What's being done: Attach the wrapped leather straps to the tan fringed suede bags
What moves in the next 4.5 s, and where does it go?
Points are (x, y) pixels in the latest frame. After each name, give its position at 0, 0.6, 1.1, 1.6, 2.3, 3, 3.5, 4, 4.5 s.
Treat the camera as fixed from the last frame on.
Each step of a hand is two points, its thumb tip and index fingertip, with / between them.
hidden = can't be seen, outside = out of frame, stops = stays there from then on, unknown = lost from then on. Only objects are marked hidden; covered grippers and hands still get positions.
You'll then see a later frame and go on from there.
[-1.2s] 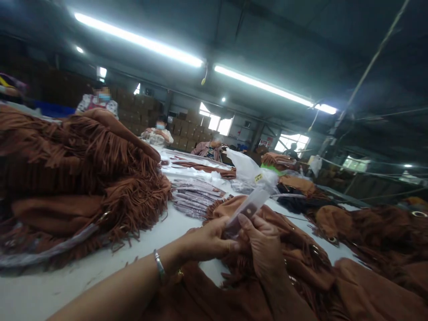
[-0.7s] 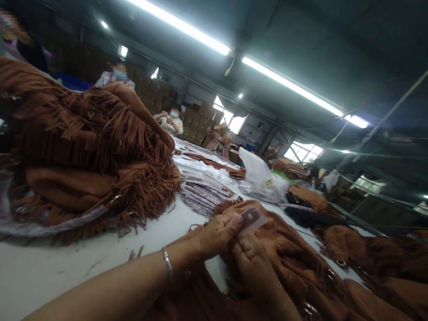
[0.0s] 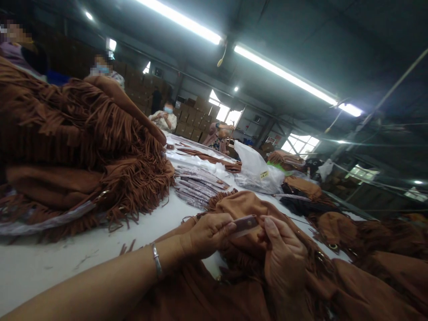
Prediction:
plastic-wrapped leather strap: (237, 226) (237, 229) (242, 228) (258, 229) (254, 243) (269, 257) (224, 244) (229, 272) (256, 287)
tan fringed suede bag: (194, 294) (194, 294) (194, 294) (194, 294) (194, 294) outside outside (120, 311) outside
left hand: (237, 224)/(228, 236) (235, 231)/(227, 238) (206, 226)/(210, 210) (269, 237)/(263, 246) (267, 234)/(262, 242) outside/(247, 313) outside/(180, 312) (195, 308)/(194, 293) (256, 294)/(246, 284)
right hand: (265, 218)/(263, 217) (250, 228)/(251, 229) (285, 218)/(283, 224) (279, 222)/(276, 226) (277, 229)/(265, 225) (299, 231)/(291, 233) (206, 279)/(216, 276) (231, 270)/(228, 280) (250, 279)/(247, 284)

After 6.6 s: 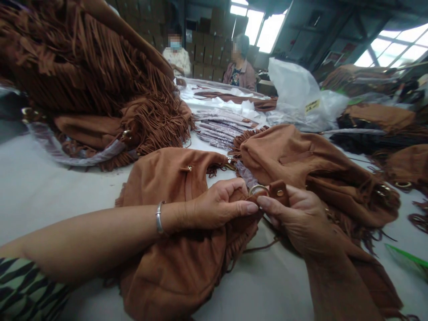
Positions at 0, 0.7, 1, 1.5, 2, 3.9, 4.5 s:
plastic-wrapped leather strap: (251, 183) (258, 187) (258, 183) (270, 196) (273, 193) (282, 198) (290, 199)
tan fringed suede bag: (177, 236) (184, 241) (185, 243) (188, 249) (192, 254) (189, 244) (194, 245)
left hand: (262, 207)/(241, 203) (262, 218)/(256, 210) (262, 198)/(270, 201) (275, 219)/(272, 224) (274, 212)/(290, 235) (271, 200)/(268, 236) (271, 209)/(265, 232)
right hand: (260, 196)/(264, 199) (266, 210)/(269, 210) (278, 202)/(276, 196) (279, 210)/(278, 208) (281, 215)/(282, 212) (276, 223)/(271, 227) (282, 224)/(290, 240)

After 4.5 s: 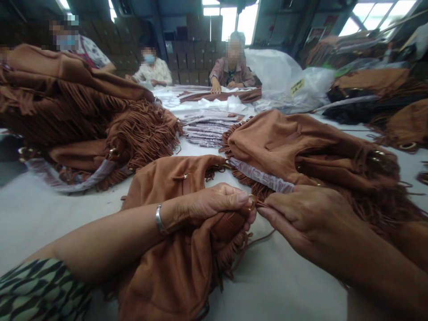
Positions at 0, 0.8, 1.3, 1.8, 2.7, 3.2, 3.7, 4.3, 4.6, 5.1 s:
plastic-wrapped leather strap: (271, 182) (257, 182) (255, 181) (248, 183) (241, 181) (239, 176) (241, 176) (238, 178) (239, 177) (242, 179)
tan fringed suede bag: (177, 243) (174, 246) (170, 255) (170, 250) (168, 251) (168, 229) (170, 236) (166, 248) (167, 245) (167, 249)
left hand: (248, 195)/(250, 219) (250, 195)/(249, 234) (250, 205)/(245, 225) (241, 212)/(231, 218) (232, 207)/(226, 218) (232, 212)/(217, 214) (226, 216)/(220, 213) (233, 216)/(220, 215) (237, 210)/(221, 209) (234, 221)/(222, 217)
right hand: (265, 207)/(278, 222) (248, 206)/(262, 224) (258, 206)/(277, 222) (252, 206)/(272, 223) (237, 203)/(255, 219) (232, 194)/(246, 214) (234, 202)/(246, 216) (231, 192)/(247, 209) (232, 189)/(248, 210) (231, 201)/(245, 220)

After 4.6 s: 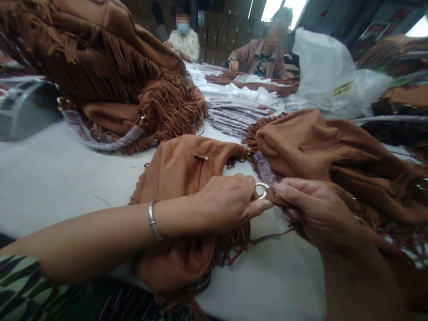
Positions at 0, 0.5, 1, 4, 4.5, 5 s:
plastic-wrapped leather strap: (266, 172) (269, 176) (257, 175) (145, 21) stops
tan fringed suede bag: (187, 218) (187, 222) (183, 224) (90, 41) stops
tan fringed suede bag: (328, 156) (328, 156) (328, 156) (321, 164) (313, 152) hidden
left hand: (271, 203)/(249, 199) (264, 213)/(248, 206) (263, 207)/(243, 209) (298, 122)/(278, 129) (342, 86)/(322, 95) unknown
right hand: (274, 182)/(284, 206) (270, 194)/(278, 214) (262, 188)/(269, 206) (311, 178)/(308, 171) (298, 191)/(290, 195) (294, 188)/(295, 183)

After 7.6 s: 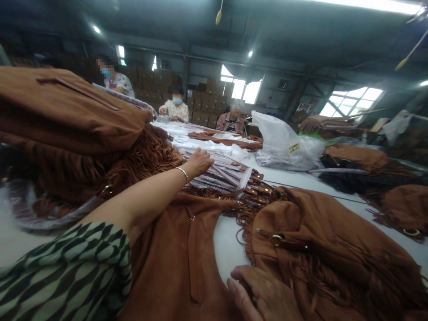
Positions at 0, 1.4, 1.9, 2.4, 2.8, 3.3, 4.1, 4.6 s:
tan fringed suede bag: (181, 267) (181, 267) (181, 267) (181, 267) (181, 267) (169, 313) (167, 316) outside
plastic-wrapped leather strap: hidden (267, 280) (262, 250) outside outside outside outside outside
left hand: (209, 163)/(209, 162) (285, 104)/(269, 171) (272, 155)/(261, 193) (331, 265)/(293, 289) outside (248, 218)/(240, 219) (255, 246)/(261, 222) (275, 294)/(275, 236)

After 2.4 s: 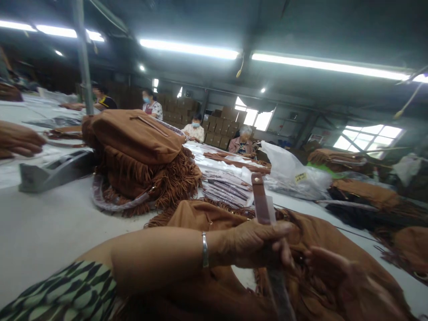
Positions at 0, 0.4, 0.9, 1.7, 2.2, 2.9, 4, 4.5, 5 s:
tan fringed suede bag: (197, 272) (197, 272) (188, 289) (189, 286) (187, 306) (190, 303) (189, 303) (190, 301) (192, 295)
plastic-wrapped leather strap: (273, 259) outside (294, 309) (284, 306) outside (270, 299) (271, 312) (274, 318) (273, 313)
left hand: (287, 226)/(274, 249) outside (252, 226)/(246, 226) (256, 245)/(263, 229) (268, 270)/(271, 235) (256, 247)/(258, 222) (254, 253)/(252, 239) (256, 257)/(263, 239) (259, 257)/(262, 236)
right hand: (344, 257)/(315, 251) (298, 248)/(283, 246) (303, 245)/(287, 246) (280, 240)/(277, 237) (254, 254)/(257, 252) (254, 246)/(256, 253) (254, 244)/(259, 251) (259, 243)/(264, 255) (258, 245)/(265, 258)

